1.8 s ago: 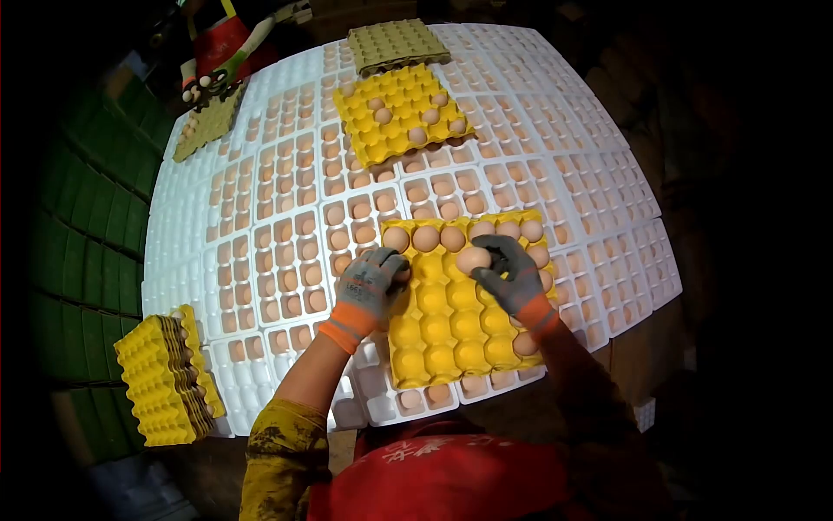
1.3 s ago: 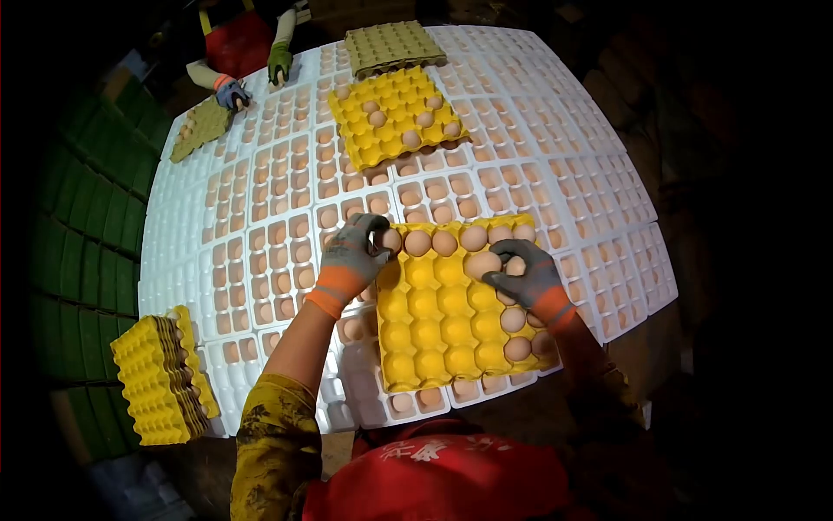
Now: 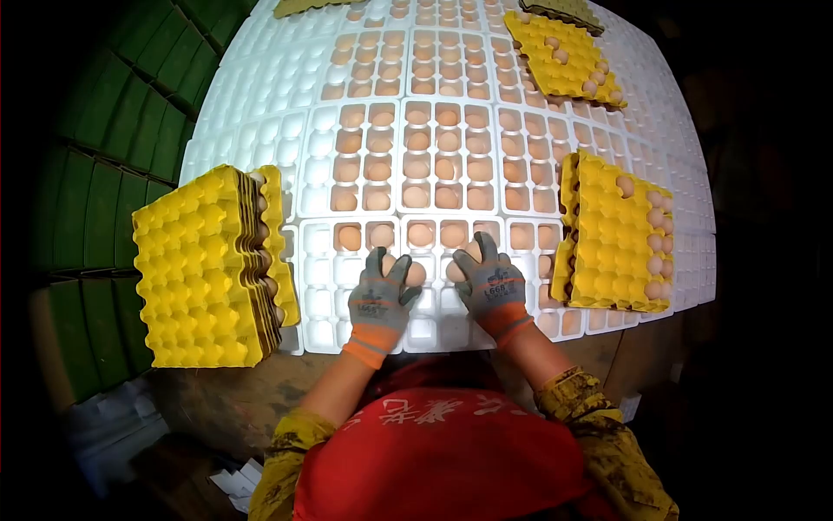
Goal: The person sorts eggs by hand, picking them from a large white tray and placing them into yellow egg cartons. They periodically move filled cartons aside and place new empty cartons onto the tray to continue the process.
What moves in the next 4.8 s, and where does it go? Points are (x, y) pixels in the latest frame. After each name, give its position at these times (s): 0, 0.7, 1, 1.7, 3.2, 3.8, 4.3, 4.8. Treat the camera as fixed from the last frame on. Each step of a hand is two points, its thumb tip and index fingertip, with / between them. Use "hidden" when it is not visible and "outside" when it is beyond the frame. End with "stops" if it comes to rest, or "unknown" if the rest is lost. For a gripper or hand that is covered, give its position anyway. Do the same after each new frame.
handful of brown eggs: (465, 263) (494, 266) hidden hidden hidden hidden hidden hidden
handful of brown eggs: hidden hidden (653, 278) (659, 282) (433, 288) (332, 320) hidden hidden
handful of brown eggs: hidden hidden (668, 280) (677, 296) (593, 316) (527, 307) hidden hidden
left hand: (415, 292)/(403, 261) (368, 266)/(372, 247) (438, 262)/(444, 241) (670, 290)/(673, 273) (460, 306)/(442, 278) (344, 313)/(338, 302) (364, 306)/(358, 293) (654, 240)/(665, 211)
right hand: (461, 287)/(459, 258) (509, 284)/(507, 259) (493, 284)/(484, 268) (674, 306)/(680, 290) (584, 335)/(597, 301) (517, 298)/(523, 275) (634, 301)/(639, 277) (675, 233)/(678, 213)

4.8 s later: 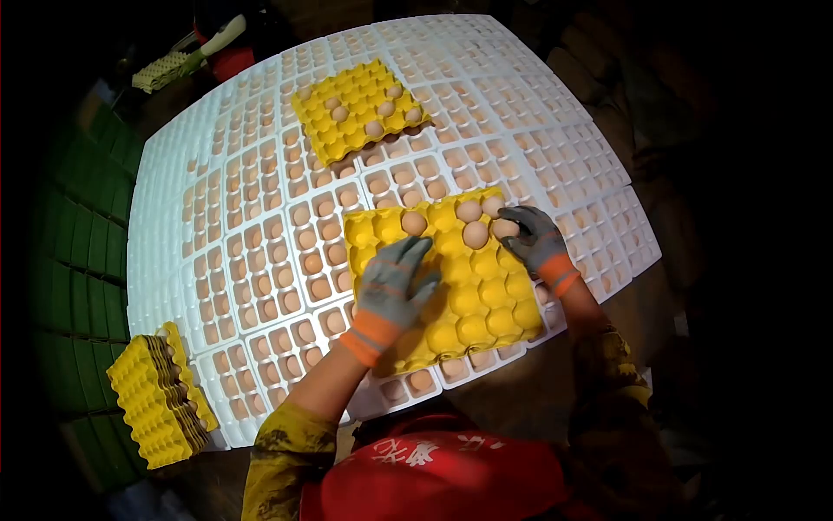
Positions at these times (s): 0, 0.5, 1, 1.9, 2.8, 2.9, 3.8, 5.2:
yellow egg tray: (445, 280) (445, 280) (445, 280) (445, 280) (445, 280) (439, 274) (157, 401) (155, 386)
handful of brown eggs: (414, 223) (400, 227) (390, 229) (285, 424) hidden hidden hidden hidden
handful of brown eggs: (504, 227) (509, 201) (473, 198) (283, 422) hidden hidden hidden hidden
left hand: (431, 280)/(425, 241) (407, 201)/(410, 191) (394, 213)/(397, 202) (270, 437)/(255, 421) (343, 380)/(322, 346) (368, 364)/(349, 330) (180, 481)/(179, 475) (202, 460)/(182, 449)
right hand: (511, 236)/(506, 209) (504, 208)/(500, 182) (472, 217)/(468, 190) (312, 432)/(299, 412) (529, 281)/(548, 262) (530, 281)/(546, 262) (123, 351)/(120, 346) (173, 411)/(203, 360)

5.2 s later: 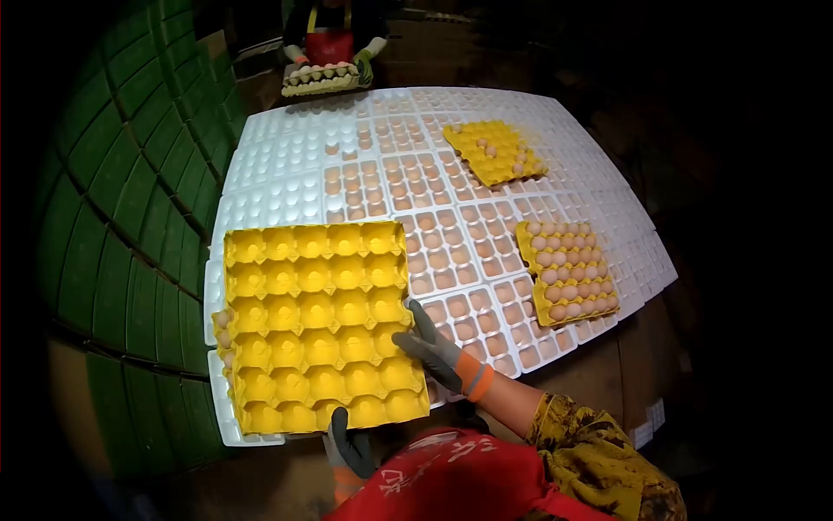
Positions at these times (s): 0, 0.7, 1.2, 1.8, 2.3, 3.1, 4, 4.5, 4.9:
yellow egg tray: (323, 326) (631, 232) (636, 237) stops
yellow egg tray: (568, 271) (568, 271) (576, 266) (565, 272) (560, 260) (255, 366) (268, 359) (387, 310) (442, 285)
stack of empty yellow egg trays: (323, 333) (625, 239) stops
yellow egg tray: (223, 339) (223, 339) (223, 339) (223, 339) (223, 339) (223, 339) (283, 376) (396, 325) (445, 300)
left hand: (358, 429)/(343, 411) (525, 314)/(513, 308) (540, 291)/(524, 284) (541, 271)/(529, 278) (549, 269)/(523, 257) (299, 430)/(283, 420) (206, 366)/(220, 362) (309, 310)/(325, 310) (368, 288)/(366, 284)
right hand: (392, 340)/(414, 300) (661, 262)/(650, 254) (637, 289)/(627, 284) (603, 271)/(605, 267) (610, 247)/(597, 246) (240, 303)/(249, 295) (309, 334)/(312, 333) (459, 270)/(437, 273) (506, 254)/(501, 255)

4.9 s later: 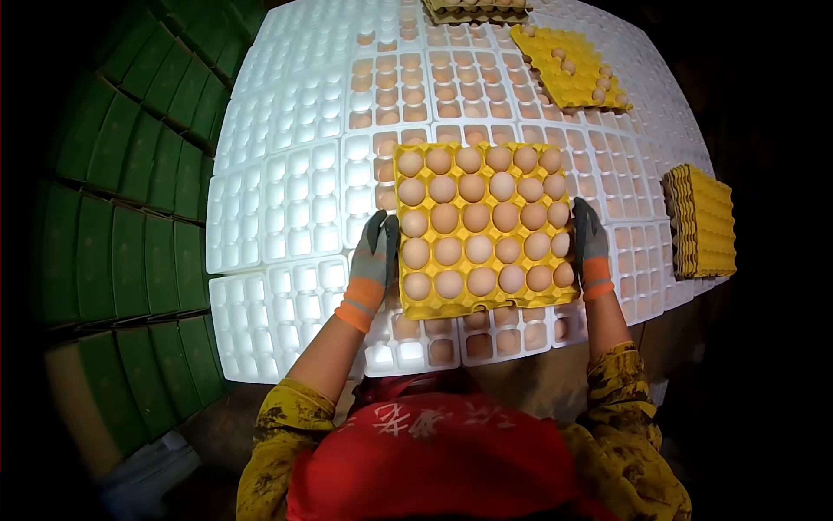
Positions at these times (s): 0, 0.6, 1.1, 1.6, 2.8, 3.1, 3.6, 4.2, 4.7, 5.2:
handful of brown eggs: (427, 276) (372, 270) (374, 229) (366, 211) (253, 174) (253, 174) (253, 174) (253, 174) (253, 174) hidden
handful of brown eggs: (510, 254) (504, 263) (512, 223) (456, 203) (324, 156) (324, 156) (324, 156) (324, 156) (324, 156) hidden
handful of brown eggs: hidden hidden hidden hidden hidden hidden (481, 250) (474, 206) (441, 197) (263, 190)
handful of brown eggs: hidden hidden hidden hidden hidden (471, 273) (518, 278) (514, 210) (530, 197) (295, 174)
left hand: (387, 225)/(387, 214) (365, 261)/(379, 243) (381, 239)/(372, 202) (363, 217)/(363, 200) (240, 166)/(237, 152) (369, 237)/(373, 208) (486, 254)/(488, 226) (473, 227)/(483, 196) (449, 221)/(440, 189) (272, 197)/(261, 182)
right hand: (574, 208)/(566, 202) (494, 282)/(491, 254) (505, 237)/(501, 203) (442, 206)/(449, 185) (322, 167)/(317, 140) (486, 287)/(484, 258) (524, 297)/(525, 267) (520, 227)/(512, 198) (528, 209)/(532, 188) (294, 194)/(296, 169)

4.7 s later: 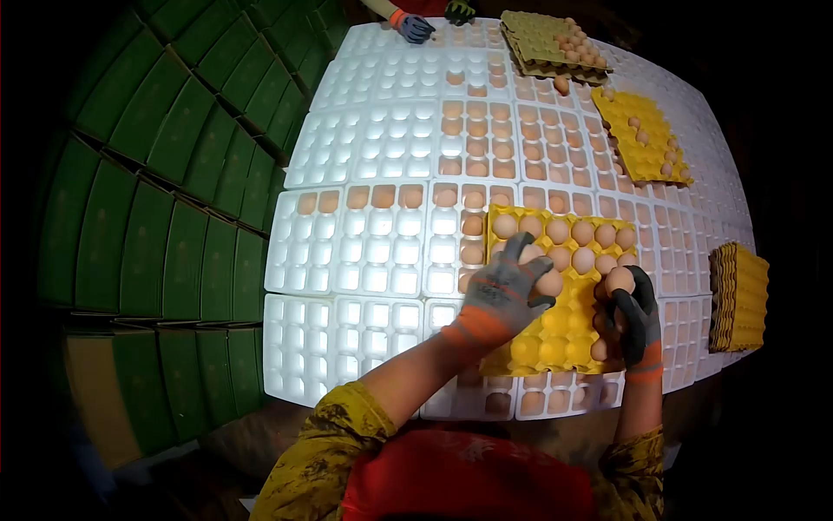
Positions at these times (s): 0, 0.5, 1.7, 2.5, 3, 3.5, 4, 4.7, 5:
handful of brown eggs: (540, 271) (342, 218) hidden hidden hidden hidden hidden hidden hidden
handful of brown eggs: (617, 283) (382, 211) hidden hidden hidden hidden hidden hidden hidden
handful of brown eggs: hidden hidden (594, 341) (618, 292) (616, 265) (336, 243) (291, 252) hidden hidden
handful of brown eggs: hidden hidden (626, 349) (668, 309) (651, 295) (451, 274) (421, 246) hidden hidden
handful of brown eggs: hidden hidden hidden hidden hidden hidden hidden (545, 254) (586, 244)
handful of brown eggs: hidden hidden hidden hidden hidden hidden hidden (617, 266) (659, 271)
left hand: (544, 295)/(540, 264) (352, 227)/(340, 209) (596, 374)/(610, 345) (619, 319)/(631, 294) (612, 285)/(610, 278) (344, 253)/(331, 233) (297, 247)/(293, 235) (512, 278)/(520, 240) (594, 274)/(600, 250)
right hand: (615, 295)/(618, 274) (379, 231)/(383, 205) (623, 368)/(624, 341) (663, 321)/(672, 288) (642, 301)/(653, 282) (441, 290)/(456, 253) (417, 229)/(422, 219) (616, 286)/(618, 256) (662, 276)/(656, 259)

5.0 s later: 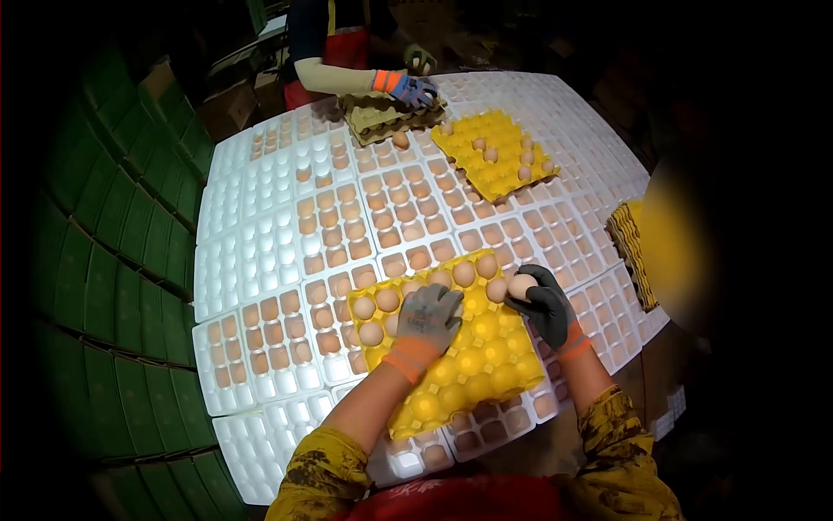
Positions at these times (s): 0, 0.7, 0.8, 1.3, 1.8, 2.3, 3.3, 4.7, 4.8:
handful of brown eggs: (436, 294) (460, 268) (444, 259) (441, 259) (329, 313) (240, 392) hidden hidden hidden
handful of brown eggs: (519, 287) (495, 267) (490, 263) (490, 266) (382, 332) (273, 381) hidden hidden hidden
handful of brown eggs: hidden hidden hidden hidden hidden (374, 319) (374, 319) (359, 295) (338, 303)
handful of brown eggs: hidden hidden hidden hidden hidden (411, 306) (411, 306) (380, 290) (385, 282)
left hand: (457, 316)/(455, 293) (468, 269)/(464, 256) (447, 259)/(444, 243) (442, 284)/(440, 267) (335, 325)/(320, 295) (257, 396)/(247, 383) (313, 371)/(301, 349) (363, 314)/(356, 294) (342, 329)/(327, 302)
right hand: (523, 291)/(516, 275) (494, 281)/(483, 244) (492, 284)/(479, 251) (494, 275)/(490, 254) (381, 337)/(382, 313) (277, 395)/(271, 373) (470, 335)/(467, 307) (383, 308)/(378, 283) (379, 293)/(382, 273)

